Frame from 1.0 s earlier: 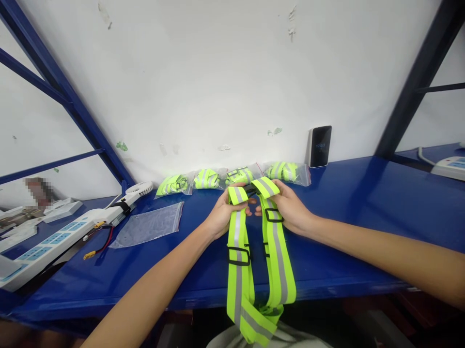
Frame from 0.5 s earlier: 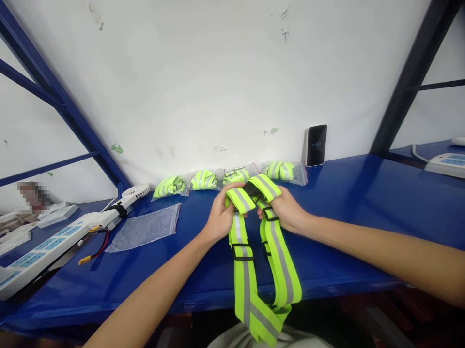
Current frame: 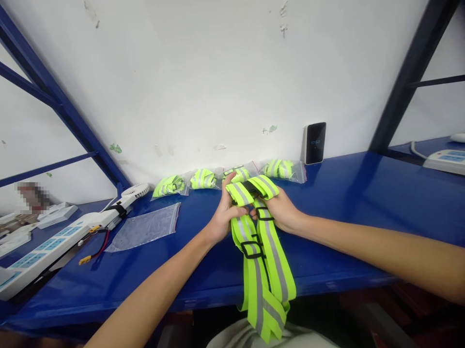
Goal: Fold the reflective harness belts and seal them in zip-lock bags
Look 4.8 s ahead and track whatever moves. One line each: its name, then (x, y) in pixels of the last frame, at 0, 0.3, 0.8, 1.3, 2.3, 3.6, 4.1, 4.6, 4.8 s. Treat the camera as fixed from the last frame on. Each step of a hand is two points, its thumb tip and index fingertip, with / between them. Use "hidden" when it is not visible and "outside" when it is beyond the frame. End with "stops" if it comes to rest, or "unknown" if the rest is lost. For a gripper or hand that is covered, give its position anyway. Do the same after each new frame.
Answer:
neon yellow reflective harness belt: (262, 246) (261, 245) (250, 241) (246, 246) (247, 246) (248, 251) (256, 242) stops
left hand: (249, 207)/(235, 174) (246, 197)/(234, 177) (242, 193)/(232, 178) (238, 191)/(232, 184) (237, 195)/(234, 183) (238, 203)/(232, 182) (242, 198)/(234, 182) (240, 197)/(235, 184) (243, 202)/(235, 181)
right hand: (250, 196)/(249, 186) (256, 197)/(250, 186) (250, 206)/(251, 168) (249, 192)/(242, 187) (247, 203)/(244, 197) (254, 199)/(249, 187) (255, 187)/(255, 169) (252, 190)/(248, 182) (253, 187)/(249, 176)

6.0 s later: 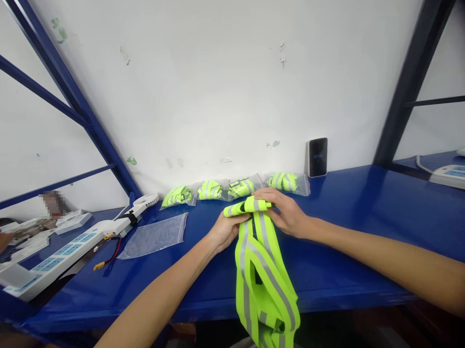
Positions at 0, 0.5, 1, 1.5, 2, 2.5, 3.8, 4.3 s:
neon yellow reflective harness belt: (262, 253) (266, 248) (261, 251) (257, 251) (264, 240) (261, 224) (249, 213) (257, 218)
left hand: (250, 218)/(250, 208) (243, 214)/(243, 198) (245, 221)/(240, 206) (241, 214)/(240, 206) (246, 208)/(240, 191) (246, 212)/(242, 195) (235, 197)/(229, 184) (241, 203)/(234, 188)
right hand: (264, 210)/(252, 200) (264, 212)/(251, 200) (257, 219)/(248, 204) (256, 208)/(249, 204) (261, 205)/(258, 204) (257, 209)/(255, 189) (252, 208)/(245, 198) (250, 216)/(247, 207)

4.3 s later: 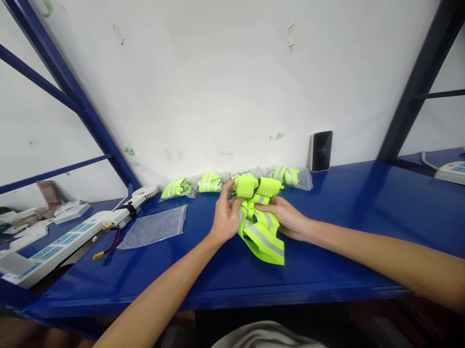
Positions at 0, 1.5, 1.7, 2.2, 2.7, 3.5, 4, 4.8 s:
neon yellow reflective harness belt: (259, 211) (258, 212) (260, 208) (261, 202) (252, 201) (254, 200) (260, 205) (253, 215)
left hand: (243, 195)/(236, 180) (244, 200)/(242, 191) (252, 209)/(246, 188) (261, 210)/(245, 182) (251, 206)/(243, 191) (253, 212)/(239, 184) (253, 210)/(251, 195) (242, 194)/(244, 199)
right hand: (252, 208)/(249, 199) (265, 201)/(255, 184) (270, 199)/(259, 181) (271, 198)/(265, 165) (260, 203)/(253, 187) (260, 213)/(257, 175) (267, 204)/(261, 188) (256, 212)/(250, 198)

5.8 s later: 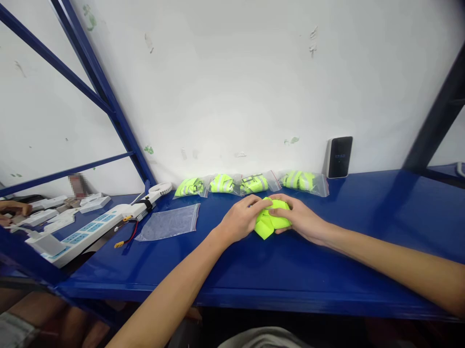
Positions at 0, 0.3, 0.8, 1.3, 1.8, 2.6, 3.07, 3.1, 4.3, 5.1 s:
left hand: (259, 212)/(273, 207) (259, 215)/(273, 207) (263, 210)/(269, 204) (259, 193)/(257, 201) (265, 207)/(261, 195) (269, 208)/(269, 204) (271, 223)/(268, 199) (274, 231)/(276, 206) (275, 206)/(274, 208) (261, 200)/(257, 188)
right hand: (268, 211)/(267, 201) (268, 211)/(266, 202) (267, 216)/(264, 204) (267, 218)/(263, 205) (267, 218)/(262, 196) (267, 220)/(273, 207) (273, 203)/(281, 198) (275, 200)/(282, 197) (273, 201)/(275, 205) (274, 210)/(274, 217)

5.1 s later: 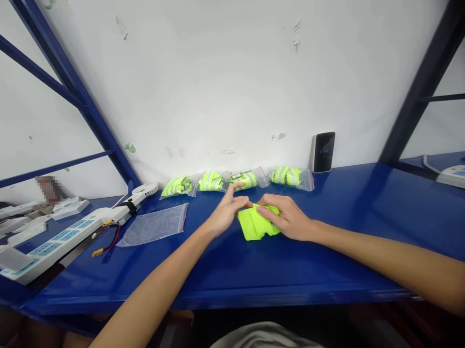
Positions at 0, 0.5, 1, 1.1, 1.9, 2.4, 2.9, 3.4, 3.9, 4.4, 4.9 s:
neon yellow reflective harness belt: (259, 221) (258, 216) (270, 199) (269, 198) (264, 209) (257, 210) (255, 214) (238, 214) (231, 219) (237, 225) (243, 250)
clear zip-lock bag: (155, 225) (166, 221) (227, 211) (226, 213) (232, 218) (232, 227) (234, 232) (227, 225) (226, 221) (236, 223) (243, 248)
left hand: (247, 199)/(245, 187) (186, 233)/(188, 200) (256, 227)/(255, 183) (255, 230)/(253, 185) (271, 227)/(265, 191) (247, 217)/(245, 197) (257, 224)/(253, 213) (249, 216)/(244, 208) (251, 206)/(246, 205) (264, 196)/(258, 199) (250, 207)/(252, 194)
right hand: (260, 208)/(261, 216) (259, 200)/(253, 198) (271, 181)/(274, 188) (271, 181)/(273, 188) (263, 194)/(265, 200) (260, 199)/(258, 186) (256, 206)/(258, 200) (253, 215)/(251, 202) (253, 224)/(243, 208) (257, 214)/(244, 195) (257, 204)/(259, 208)

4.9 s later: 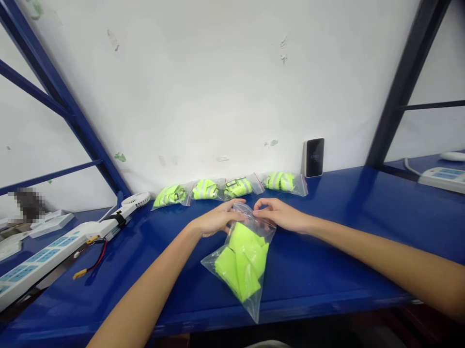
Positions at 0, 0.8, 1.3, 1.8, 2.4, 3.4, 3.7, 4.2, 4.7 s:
neon yellow reflective harness belt: (242, 259) (248, 251) (251, 252) (250, 252) (250, 252) (248, 259) (246, 257) (228, 256) (228, 249)
clear zip-lock bag: (242, 258) (247, 251) (251, 252) (250, 252) (250, 252) (248, 255) (245, 251) (228, 251) (228, 246)
left hand: (247, 213)/(249, 200) (247, 204)/(246, 207) (251, 206)/(251, 207) (250, 206)/(250, 208) (251, 207)/(251, 210) (250, 214)/(246, 221) (241, 206)/(238, 214) (222, 204)/(221, 210) (225, 209)/(229, 203)
right hand: (254, 210)/(257, 214) (254, 214)/(256, 217) (255, 210)/(257, 214) (256, 213)/(259, 214) (257, 213)/(257, 215) (252, 218)/(259, 220) (254, 217)/(262, 218) (256, 215)/(270, 220) (258, 216)/(259, 218)

